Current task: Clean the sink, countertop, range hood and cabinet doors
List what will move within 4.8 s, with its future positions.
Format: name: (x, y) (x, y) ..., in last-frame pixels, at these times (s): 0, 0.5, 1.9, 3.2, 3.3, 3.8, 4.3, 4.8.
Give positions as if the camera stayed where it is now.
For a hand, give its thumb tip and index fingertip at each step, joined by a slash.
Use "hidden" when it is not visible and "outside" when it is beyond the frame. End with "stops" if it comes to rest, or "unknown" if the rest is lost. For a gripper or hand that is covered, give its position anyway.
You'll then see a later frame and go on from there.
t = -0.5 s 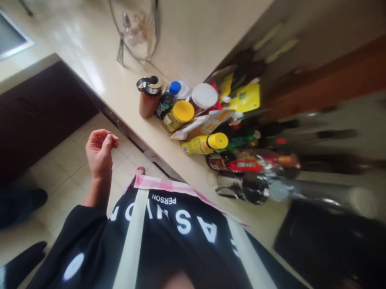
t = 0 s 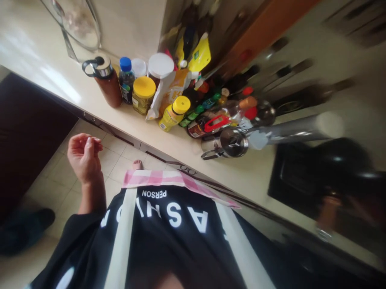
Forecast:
gray-beige cleaning cloth: hidden (179, 150) (160, 154) (158, 153) (154, 151) (159, 155) (147, 141) (144, 150)
left hand: (95, 139)/(85, 140) (147, 147)/(154, 147) (141, 229)/(140, 229) (172, 201)/(173, 201) (172, 200)/(173, 200) (170, 200)/(171, 199) (165, 201)/(167, 201) (164, 200)/(167, 202)

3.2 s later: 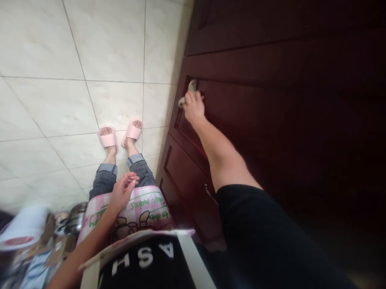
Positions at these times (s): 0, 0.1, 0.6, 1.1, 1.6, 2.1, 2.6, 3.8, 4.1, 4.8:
gray-beige cleaning cloth: (191, 92) (193, 82) (215, 104) (295, 25) (185, 53) (170, 121) (201, 82) (261, 156) outside (236, 214)
left hand: (136, 180)/(135, 177) (138, 178)/(137, 175) (136, 175)/(136, 172) (127, 171)/(127, 168) (125, 163)/(123, 164) (122, 164)/(120, 164) (123, 171)/(120, 167) (72, 248)/(75, 220) (147, 259)/(142, 222) (240, 214)/(243, 196)
right hand: (183, 108)/(182, 105) (185, 96)/(184, 92) (206, 113)/(202, 110) (254, 57)/(253, 43) (176, 69)/(176, 69) (170, 130)/(168, 129) (198, 96)/(193, 90) (248, 178)/(241, 164) outside/(345, 157) outside/(289, 284)

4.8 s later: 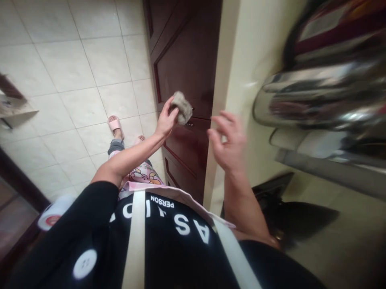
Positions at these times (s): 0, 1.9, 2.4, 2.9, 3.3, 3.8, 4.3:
gray-beige cleaning cloth: (182, 108) (161, 106) (168, 119) (179, 113) (198, 119) (182, 126) (185, 143)
left hand: (179, 103)/(178, 94) (163, 109)/(162, 106) (170, 122)/(171, 119) (179, 120)/(180, 119) (207, 136)/(209, 134) (186, 132)/(187, 130) (179, 136)/(183, 136)

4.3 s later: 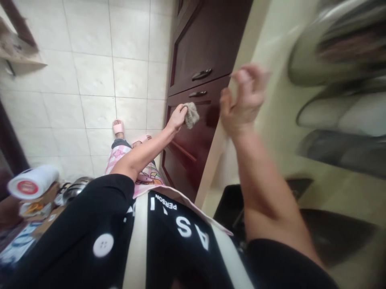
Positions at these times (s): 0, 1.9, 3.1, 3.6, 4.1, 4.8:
gray-beige cleaning cloth: (191, 115) hidden (175, 114) (185, 90) (169, 116) (172, 120)
left hand: (186, 105)/(190, 106) (134, 145)/(133, 149) (142, 147)/(140, 150) (140, 148)/(139, 150) stops

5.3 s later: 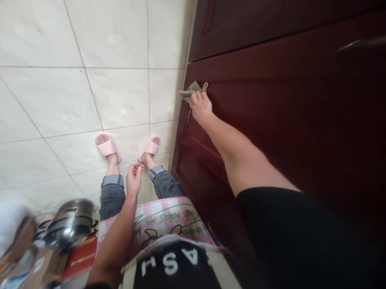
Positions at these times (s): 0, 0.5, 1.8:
gray-beige cleaning cloth: (194, 92) (209, 113) (179, 130)
right hand: (193, 106)/(189, 101) (206, 129)/(203, 125) (177, 138)/(175, 136)

